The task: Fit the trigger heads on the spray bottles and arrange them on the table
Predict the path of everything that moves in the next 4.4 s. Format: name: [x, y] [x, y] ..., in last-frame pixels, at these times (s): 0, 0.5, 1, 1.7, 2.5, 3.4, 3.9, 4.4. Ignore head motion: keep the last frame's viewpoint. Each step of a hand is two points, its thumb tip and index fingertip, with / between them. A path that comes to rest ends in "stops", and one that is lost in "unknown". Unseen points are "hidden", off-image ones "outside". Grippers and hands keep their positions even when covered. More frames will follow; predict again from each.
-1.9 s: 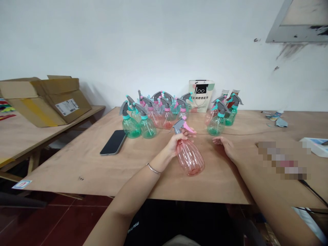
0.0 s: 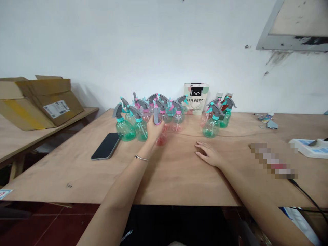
pale green spray bottle: [211, 125] [211, 125] [201, 130] [184, 138] [179, 151] [182, 158] stops
left hand: [162, 121]/[160, 117] [169, 129]/[157, 119] unknown

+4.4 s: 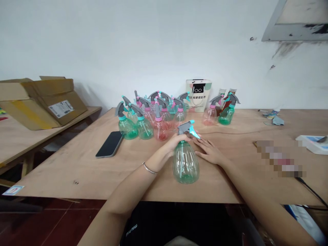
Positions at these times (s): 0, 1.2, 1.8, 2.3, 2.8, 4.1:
pale green spray bottle: [186, 156] [177, 129] [178, 125] stops
pale pink spray bottle: [210, 113] [210, 113] [210, 113] [209, 112] [196, 138] [170, 137]
deep green spray bottle: [227, 113] [227, 113] [227, 113] [227, 113] [227, 113] [205, 121]
left hand: [190, 140]/[195, 137] [182, 119]/[180, 114] [183, 120]/[171, 110] [186, 146]/[180, 134] [193, 148]/[183, 129] [178, 146]/[180, 144]

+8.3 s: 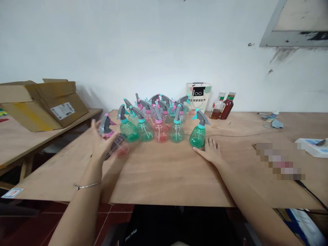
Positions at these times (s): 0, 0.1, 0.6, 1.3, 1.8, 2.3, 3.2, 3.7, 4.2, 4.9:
deep green spray bottle: [198, 133] [198, 133] [201, 133] [202, 133] [171, 164] [180, 169] [182, 173] [183, 173] [180, 169] [139, 139]
left hand: [116, 130]/[99, 121] [98, 138]/[80, 128] [213, 135]/[199, 113] [211, 132]/[207, 110] [177, 152]/[188, 135] [183, 148]/[188, 146] [184, 153]/[188, 149] [186, 153]/[192, 149] [188, 152]/[191, 148] [144, 131]/[128, 122]
right hand: [194, 148]/[208, 139] [195, 148]/[207, 139] [194, 148]/[206, 138] [194, 148]/[205, 140] [185, 159]/[188, 146] stops

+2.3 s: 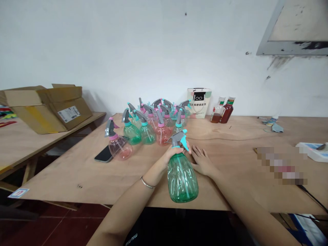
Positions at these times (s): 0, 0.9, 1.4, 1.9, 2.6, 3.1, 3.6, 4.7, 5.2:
deep green spray bottle: [181, 172] [183, 175] [184, 176] [181, 172] [140, 143] [143, 144] [182, 153] [198, 169] [194, 171]
left hand: [184, 150]/[189, 149] [185, 155]/[189, 151] [187, 156]/[192, 152] [189, 155]/[192, 151] [146, 134]/[131, 126] [150, 150]/[135, 140] [188, 160]/[179, 146] [180, 169]/[179, 154] [181, 170]/[179, 154]
right hand: [186, 162]/[189, 149] [186, 162]/[189, 150] [186, 163]/[188, 150] [186, 162]/[188, 150] [185, 162]/[189, 150] [187, 161]/[188, 148] [183, 141]/[182, 129] [195, 145]/[187, 143] [194, 148]/[187, 146]

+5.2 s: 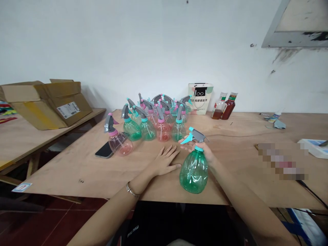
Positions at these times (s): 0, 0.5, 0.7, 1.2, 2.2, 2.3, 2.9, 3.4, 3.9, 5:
pale green spray bottle: [178, 128] [178, 128] [178, 128] [178, 128] [178, 128] [178, 128] [178, 128] [178, 128] [176, 127] [194, 144]
deep green spray bottle: [194, 167] [196, 167] [196, 168] [194, 167] [209, 140] [209, 140] [209, 118] [208, 112] stops
right hand: [194, 144]/[187, 142] [195, 142]/[189, 141] [194, 144]/[187, 143] [195, 145]/[190, 143] [207, 128]/[206, 125] [207, 129]/[207, 125] [204, 121]/[209, 120] [207, 121]/[214, 118] [172, 121]/[181, 109] [191, 128]/[182, 124]

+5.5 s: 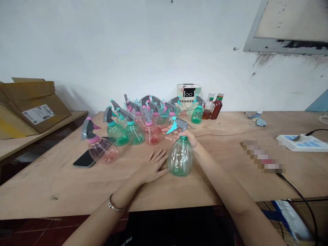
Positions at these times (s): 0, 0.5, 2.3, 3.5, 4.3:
pale green spray bottle: [181, 151] [179, 157] [176, 160] [203, 125] [200, 120]
right hand: [178, 134]/[168, 129] [176, 137]/[165, 133] [173, 141]/[167, 137] [198, 124]/[210, 117] [184, 122]/[189, 116]

